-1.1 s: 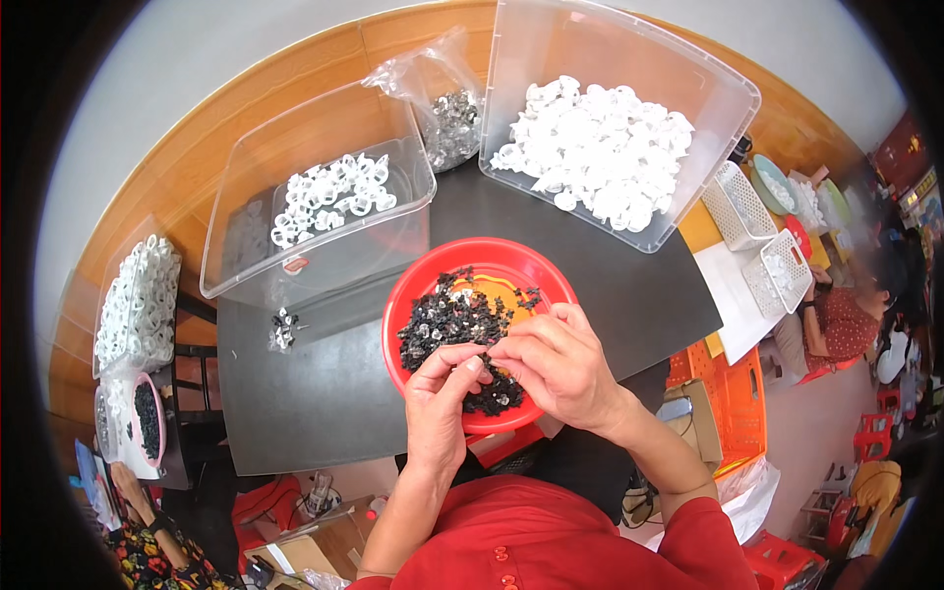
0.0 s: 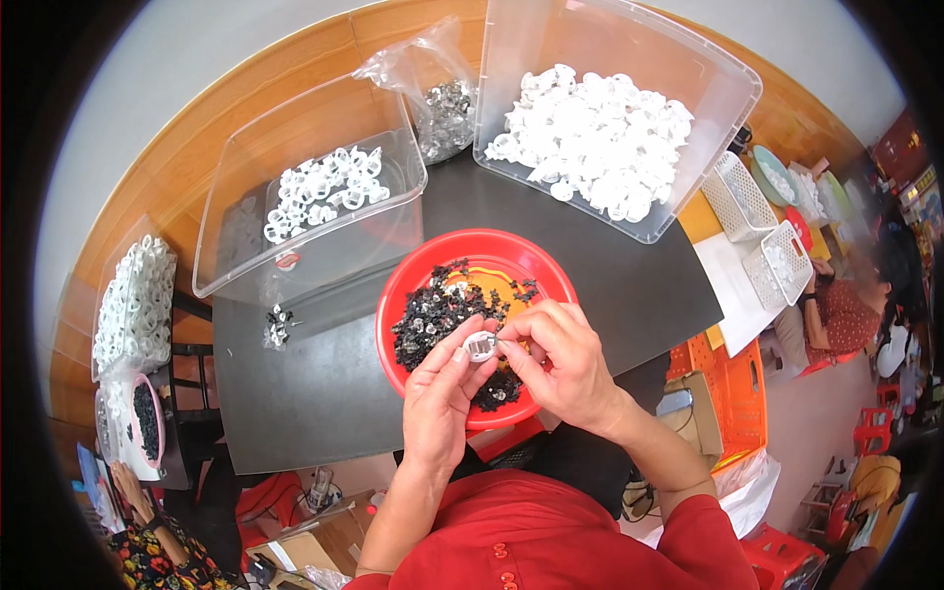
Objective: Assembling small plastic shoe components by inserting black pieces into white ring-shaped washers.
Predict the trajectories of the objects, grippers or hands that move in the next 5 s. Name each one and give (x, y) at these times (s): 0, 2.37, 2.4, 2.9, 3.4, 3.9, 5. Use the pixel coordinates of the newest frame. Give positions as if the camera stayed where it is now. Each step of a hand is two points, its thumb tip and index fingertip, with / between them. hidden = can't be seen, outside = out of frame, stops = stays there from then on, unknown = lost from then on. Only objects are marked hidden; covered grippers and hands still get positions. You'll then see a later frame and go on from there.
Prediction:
white plastic ring washer: (479, 347) hidden hidden hidden (498, 387) (509, 381) hidden
small black insert: (484, 345) hidden hidden hidden (496, 386) (506, 381) hidden
left hand: (462, 347)/(475, 320) (439, 375)/(451, 354) (441, 378)/(452, 355) (429, 408)/(441, 365) (473, 389)/(496, 361) (488, 384)/(502, 351) (393, 363)/(405, 355)
right hand: (510, 348)/(516, 340) (469, 408)/(473, 404) (470, 414)/(476, 413) (455, 440)/(458, 431) (597, 378)/(597, 370) (620, 375)/(620, 372) (487, 287)/(479, 267)

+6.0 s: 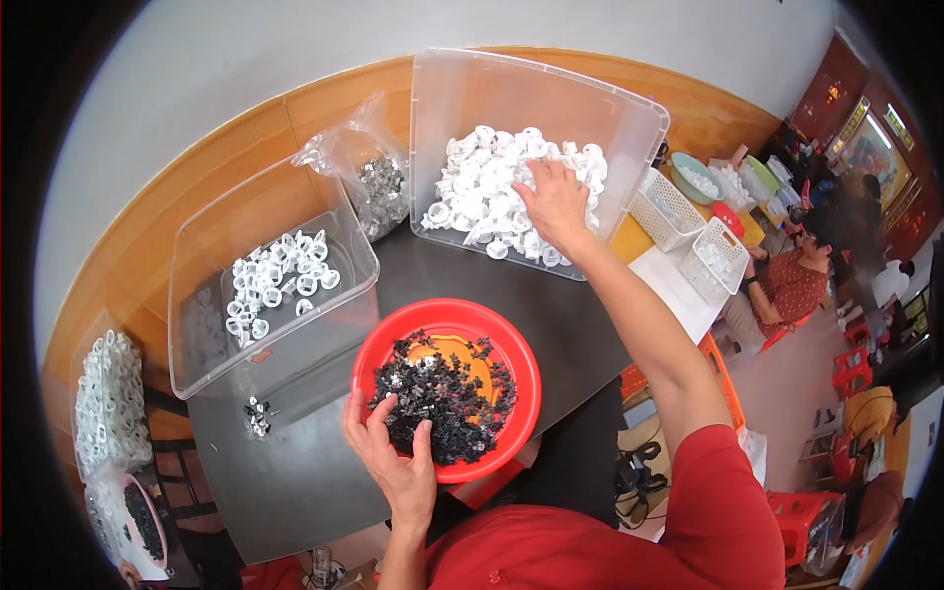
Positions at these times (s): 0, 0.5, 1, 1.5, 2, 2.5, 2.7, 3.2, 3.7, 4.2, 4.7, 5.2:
white plastic ring washer: hidden hidden hidden hidden (561, 345) (561, 345) (565, 349) (497, 428) (438, 423) (429, 427) stops
pile of white ring washers: (513, 192) (511, 203) (505, 217) (502, 228) (496, 237) stops
left hand: (423, 427)/(393, 403) (424, 430)/(395, 404) (418, 431)/(395, 403) (418, 430)/(394, 406) (404, 436)/(393, 408) (382, 432)/(374, 411) (387, 428)/(376, 412) (470, 429)/(480, 405) (420, 434)/(416, 400) stops
right hand: (516, 190)/(530, 165) (502, 208)/(515, 186) (488, 234)/(498, 213) (517, 220)/(530, 200) (501, 238)/(507, 221) (565, 310)/(567, 297) (566, 345)/(566, 338) (498, 414)/(482, 407) (506, 365)/(498, 353) (490, 382)/(483, 376) (435, 359)/(435, 351) (433, 351)/(438, 352)

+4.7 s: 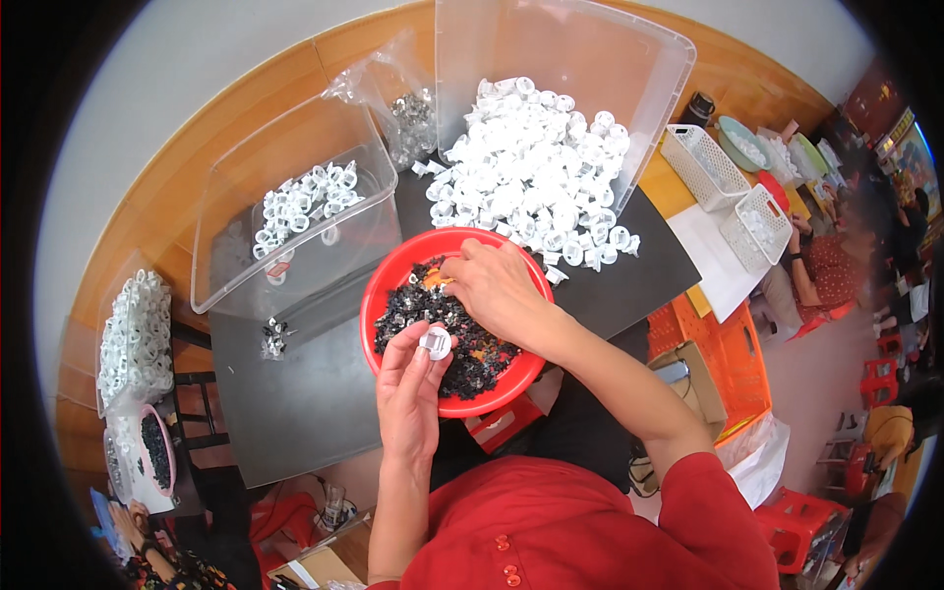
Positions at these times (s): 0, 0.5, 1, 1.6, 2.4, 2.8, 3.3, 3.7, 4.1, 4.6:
white plastic ring washer: (435, 342) (433, 345) (431, 346) (440, 339) (446, 321) (429, 341) (432, 348) (446, 335) (437, 330) (434, 339)
small metal insert: hidden hidden (442, 301) (446, 324) (458, 326) (438, 347) (440, 353) (450, 342) (445, 337) (439, 345)
left hand: (424, 350)/(423, 327) (423, 350)/(426, 327) (426, 341)/(434, 325) (438, 335)/(440, 329) (433, 334)/(438, 310) (406, 326)/(440, 330) (402, 325)/(435, 330) (414, 329)/(435, 313) (438, 340)/(434, 311) (425, 349)/(427, 319)
right hand: (453, 285)/(453, 277) (453, 277)/(459, 279) (448, 296)/(444, 298) (458, 325)/(453, 313) (473, 327)/(476, 320) (457, 346)/(460, 341) (458, 362)/(453, 353) (465, 332)/(459, 330) (461, 333)/(458, 328) (461, 347)/(459, 341)

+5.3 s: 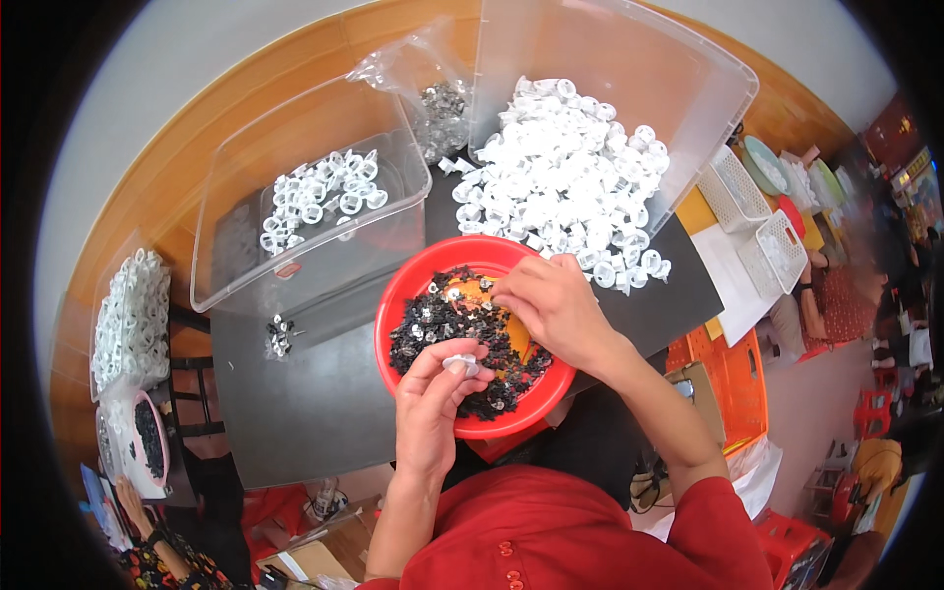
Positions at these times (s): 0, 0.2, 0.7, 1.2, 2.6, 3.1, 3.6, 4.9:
white plastic ring washer: (460, 364) (465, 360) (461, 362) (483, 355) (478, 355) hidden hidden hidden
white plastic ring washer: (588, 296) (588, 296) (588, 296) (588, 296) (588, 296) (582, 296) (526, 346) (480, 360)
small black insert: (493, 299) (482, 355) (481, 356) (485, 354) (477, 354) hidden hidden hidden
left hand: (458, 361)/(471, 340) (465, 351)/(477, 346) (473, 359)/(475, 351) (464, 356)/(476, 328) (472, 365)/(464, 340) (371, 271)/(425, 252) (498, 351)/(510, 318) (460, 352)/(472, 337)
right hand: (506, 302)/(507, 298) (501, 351)/(493, 340) (500, 359)/(505, 354) (503, 351)/(511, 344) (500, 363)/(502, 348) (585, 296)/(597, 283) (545, 366)/(552, 321) (480, 336)/(474, 330)

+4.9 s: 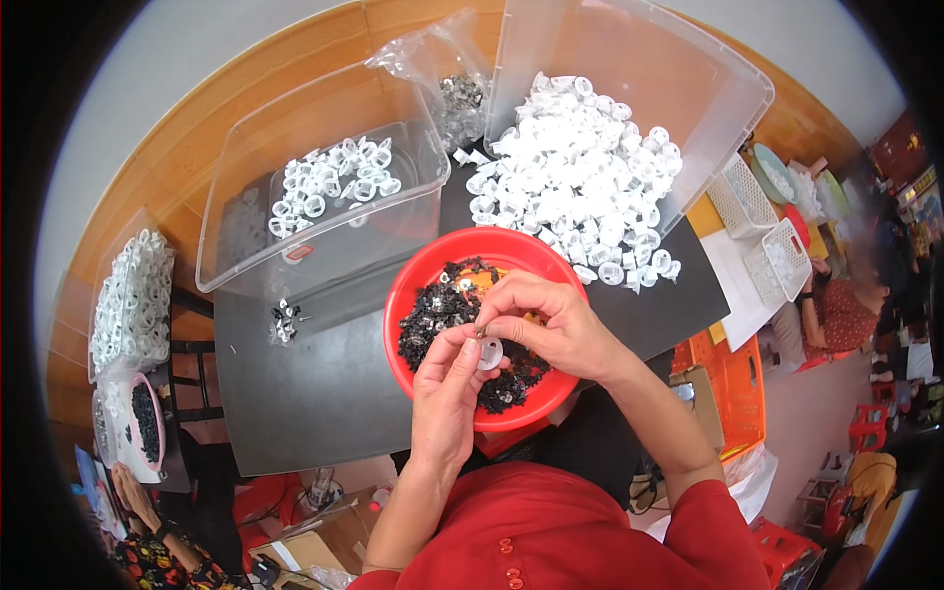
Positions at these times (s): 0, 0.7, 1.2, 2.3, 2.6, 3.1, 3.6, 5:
white plastic ring washer: (488, 353) (482, 355) (489, 343) (480, 346) (482, 347) (475, 352) (466, 348) (482, 347)
small black insert: hidden hidden hidden hidden hidden hidden (506, 272) (488, 333)
left hand: (469, 343)/(481, 329) (483, 352)/(483, 343) (499, 363)/(467, 311) (475, 349)/(479, 319) (480, 355)/(478, 324) (466, 353)/(470, 322) (476, 346)/(475, 329) (458, 340)/(474, 322)
right hand: (491, 327)/(485, 321) (502, 344)/(505, 335) (511, 347)/(513, 340) (501, 349)/(498, 339) (503, 350)/(498, 340) (529, 277)/(526, 270) (514, 271)/(519, 269) (506, 339)/(512, 332)

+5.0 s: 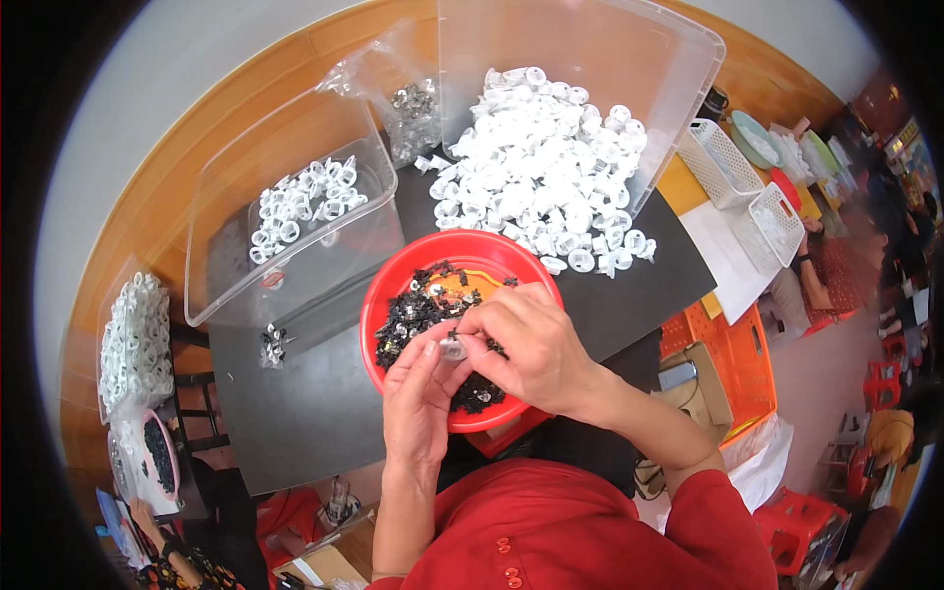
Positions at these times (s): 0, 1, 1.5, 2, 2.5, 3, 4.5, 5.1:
white plastic ring washer: (453, 350) (463, 339) (452, 346) (449, 329) hidden hidden hidden hidden
white plastic ring washer: hidden (439, 160) (439, 160) (439, 160) (439, 162) (440, 163) (398, 335) (413, 347)
left hand: (429, 345)/(444, 326) (446, 350)/(455, 320) (445, 357)/(443, 330) (452, 348)/(443, 324) (321, 293)/(357, 265) (399, 344)/(411, 329) (404, 348)/(391, 316) (429, 338)/(426, 327)
right hand: (473, 340)/(475, 332) (479, 352)/(488, 345) (465, 355)/(473, 343) (467, 340)/(463, 331) (433, 163)/(442, 154) (439, 169)/(437, 169) (474, 294)/(477, 289) (456, 321)/(458, 333)

